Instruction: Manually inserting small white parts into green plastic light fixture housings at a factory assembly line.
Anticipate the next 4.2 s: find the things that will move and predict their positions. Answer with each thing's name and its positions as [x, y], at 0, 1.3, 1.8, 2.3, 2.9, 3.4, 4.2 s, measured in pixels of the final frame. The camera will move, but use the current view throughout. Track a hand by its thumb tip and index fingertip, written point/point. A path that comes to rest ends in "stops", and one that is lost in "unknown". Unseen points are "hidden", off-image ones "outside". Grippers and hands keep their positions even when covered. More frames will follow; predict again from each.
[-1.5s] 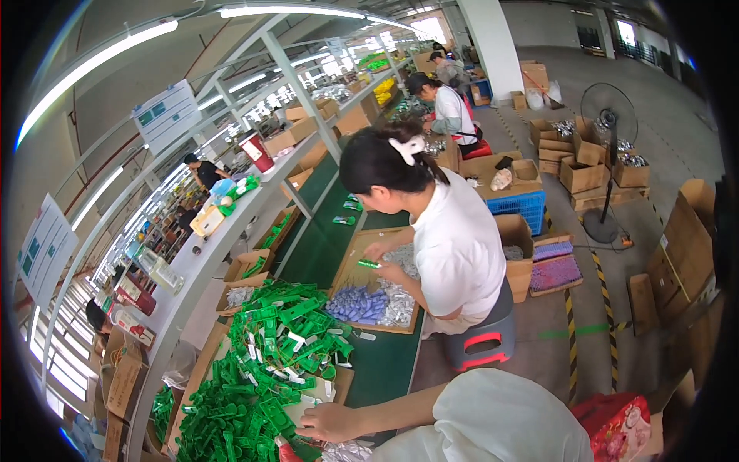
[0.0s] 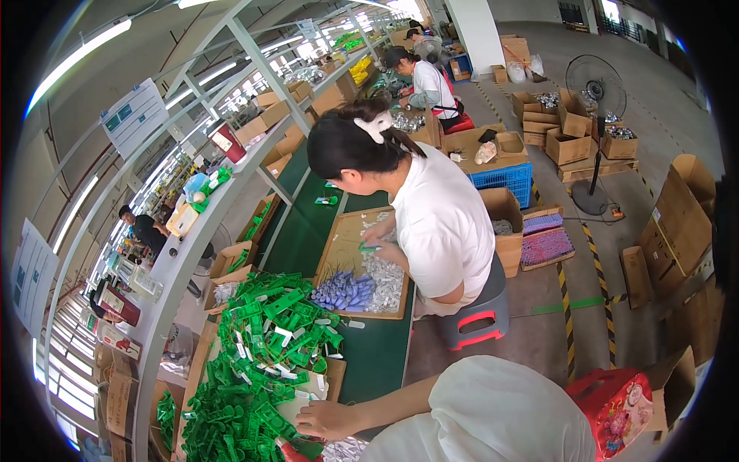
green plastic housing: [284, 430] [290, 424] [292, 418] [294, 412] [294, 417] [303, 430] [297, 435]
left hand: [305, 442]/[298, 438] [325, 438]/[303, 432] [325, 440]/[307, 433] [322, 434]/[309, 426] [327, 435]/[315, 432] [304, 446]/[313, 438] [297, 456]/[312, 437]
right hand: [314, 430]/[305, 426] [323, 427]/[316, 422] [324, 424]/[319, 419] [324, 421]/[319, 417] [326, 423]/[318, 419] [331, 430]/[319, 427] [301, 341]/[290, 328]

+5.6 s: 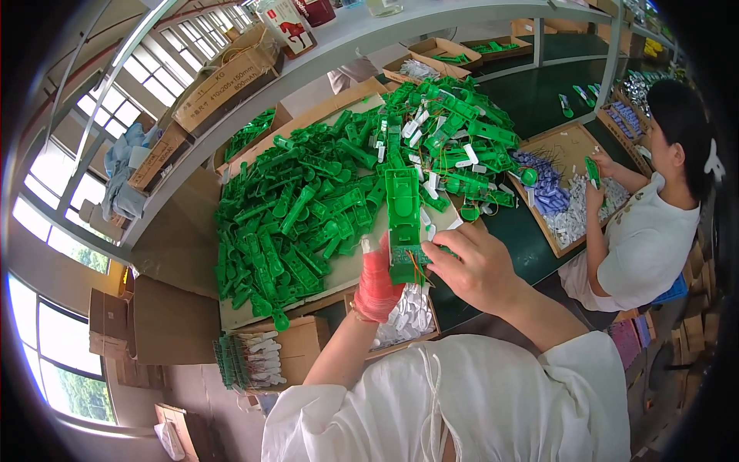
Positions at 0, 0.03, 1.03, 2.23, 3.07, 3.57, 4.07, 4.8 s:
green plastic housing: [403, 223] [405, 222] [463, 231] [424, 218] [473, 211] [398, 219] [335, 248] [337, 258]
left hand: [374, 244]/[409, 220] [377, 244]/[411, 220] [455, 250]/[458, 245] [417, 256]/[424, 239] [490, 245]/[499, 233] [402, 252]/[402, 244] [346, 285]/[349, 272] [338, 285]/[337, 262]
right hand: [440, 265]/[433, 247] [441, 264]/[433, 247] [476, 269]/[481, 263] [449, 276]/[460, 265] [492, 265]/[497, 261] [426, 271]/[432, 266] [352, 267]/[348, 262] [346, 283]/[341, 270]

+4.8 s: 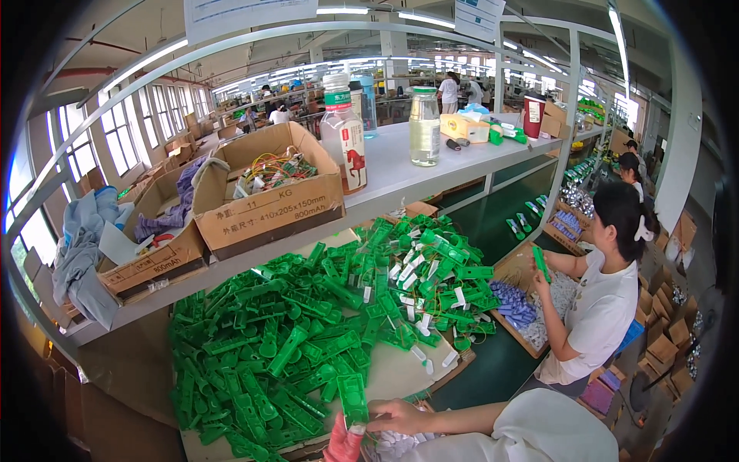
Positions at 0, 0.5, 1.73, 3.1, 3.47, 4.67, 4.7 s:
green plastic housing: [353, 403] [359, 391] [364, 367] [386, 394] [397, 396] [441, 329] [455, 316]
small wired circuit board: hidden hidden hidden [392, 420] [403, 424] [436, 335] [447, 319]
left hand: [360, 428]/[352, 407] [364, 424]/[367, 408] [370, 403]/[360, 380] [381, 423]/[389, 400] [393, 423]/[385, 395] [332, 441]/[324, 431] [327, 440]/[318, 432]
right hand: [369, 425]/[358, 414] [375, 419]/[363, 407] [390, 413]/[381, 400] [413, 427]/[411, 420] [408, 429]/[391, 409] [442, 330]/[433, 334] [443, 327]/[436, 330]

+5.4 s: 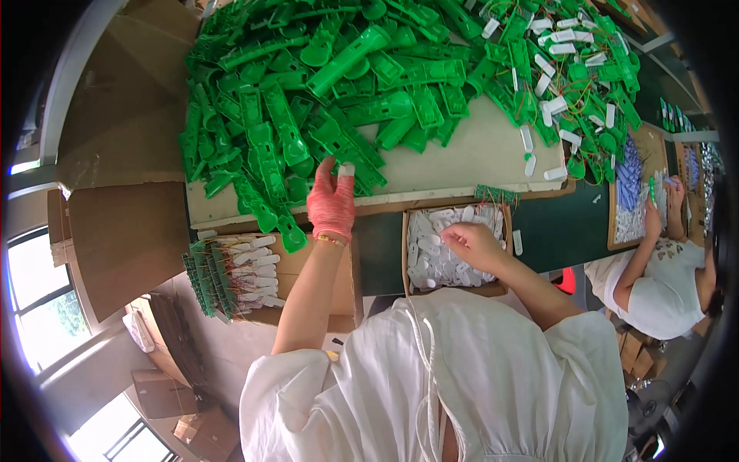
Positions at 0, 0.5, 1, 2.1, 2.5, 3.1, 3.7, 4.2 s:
green plastic housing: [345, 156] [355, 162] [418, 219] [433, 221] [388, 203] [480, 189] [437, 172] [500, 198]
small white plastic part: hidden hidden [457, 242] [438, 250] [382, 221] [460, 222] [428, 202] [456, 217]
strip of wired green circuit boards: [497, 194] [497, 194] [497, 194] [497, 194] [498, 203] [502, 223] [496, 232] [547, 285]
left hand: [353, 172]/[331, 158] [323, 160]/[337, 146] [419, 232]/[418, 212] [430, 257]/[414, 220] [403, 235]/[396, 209] [475, 217]/[456, 174] [460, 215]/[442, 176] [450, 242]/[494, 190]
right hand: [448, 240]/[446, 235] [445, 238]/[447, 233] [453, 248]/[456, 240] [463, 235]/[464, 237] [477, 198]/[482, 195] [497, 218]/[499, 208] [496, 233]/[511, 214] [529, 277]/[556, 255]

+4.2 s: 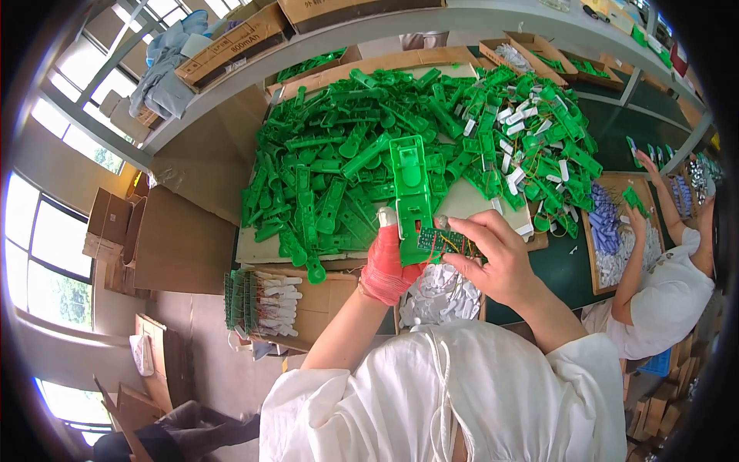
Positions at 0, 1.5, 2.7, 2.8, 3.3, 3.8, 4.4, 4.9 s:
green plastic housing: [412, 199] [400, 219] [416, 234] [416, 236] [405, 228] [416, 231] stops
small white plastic part: [400, 219] [388, 237] hidden hidden hidden hidden hidden hidden
small wired circuit board: [427, 239] [406, 250] [411, 270] [411, 274] [412, 263] [419, 267] stops
left hand: [389, 223]/[429, 212] [403, 248]/[404, 233] [416, 277]/[417, 249] [417, 281]/[420, 251] [420, 268]/[412, 245] [427, 268]/[424, 252] [416, 266]/[418, 243] [418, 267]/[421, 246]
right hand: [451, 257]/[453, 228] [417, 259]/[419, 244] [422, 277]/[418, 261] [425, 281]/[420, 265] [426, 274]/[421, 262] [428, 286]/[426, 275] [429, 278]/[423, 272] [433, 275]/[430, 277]

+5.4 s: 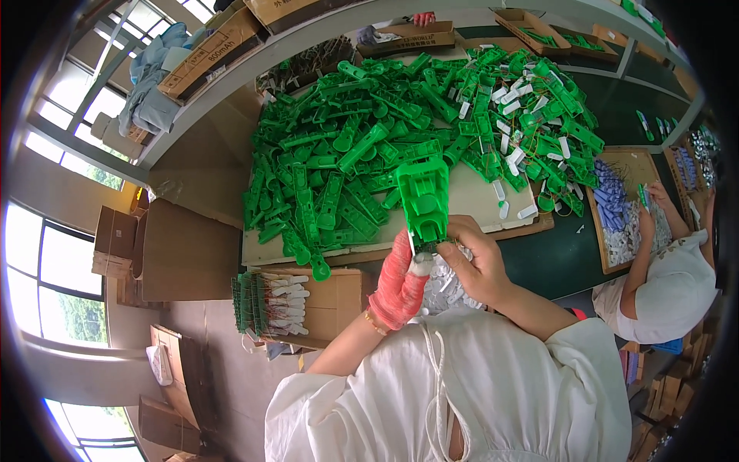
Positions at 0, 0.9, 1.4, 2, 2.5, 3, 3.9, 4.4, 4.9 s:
green plastic housing: [425, 208] [426, 213] [502, 173] hidden hidden hidden hidden hidden hidden
green plastic housing: [330, 201] [330, 201] [330, 201] [334, 187] [317, 205] [356, 220] [376, 232] [410, 218] [373, 240]
small white plastic part: hidden hidden hidden hidden hidden hidden [418, 265] [428, 253] [375, 260]
small wired circuit board: [427, 247] [420, 243] [494, 179] hidden hidden hidden hidden hidden hidden
left hand: [428, 259]/[425, 223] [409, 246]/[429, 225] [380, 245]/[382, 238] [341, 225]/[323, 206] [350, 232]/[342, 226] [353, 264]/[348, 255] [422, 280]/[397, 232] [446, 272]/[412, 220] [390, 261]/[389, 256]
right hand: [442, 247]/[436, 229] [430, 235]/[434, 242] [502, 176]/[491, 181] [630, 236]/[555, 223] [658, 407]/[655, 402] [577, 311]/[578, 300] [418, 269]/[420, 253] [429, 249]/[441, 226] [455, 233]/[458, 223]

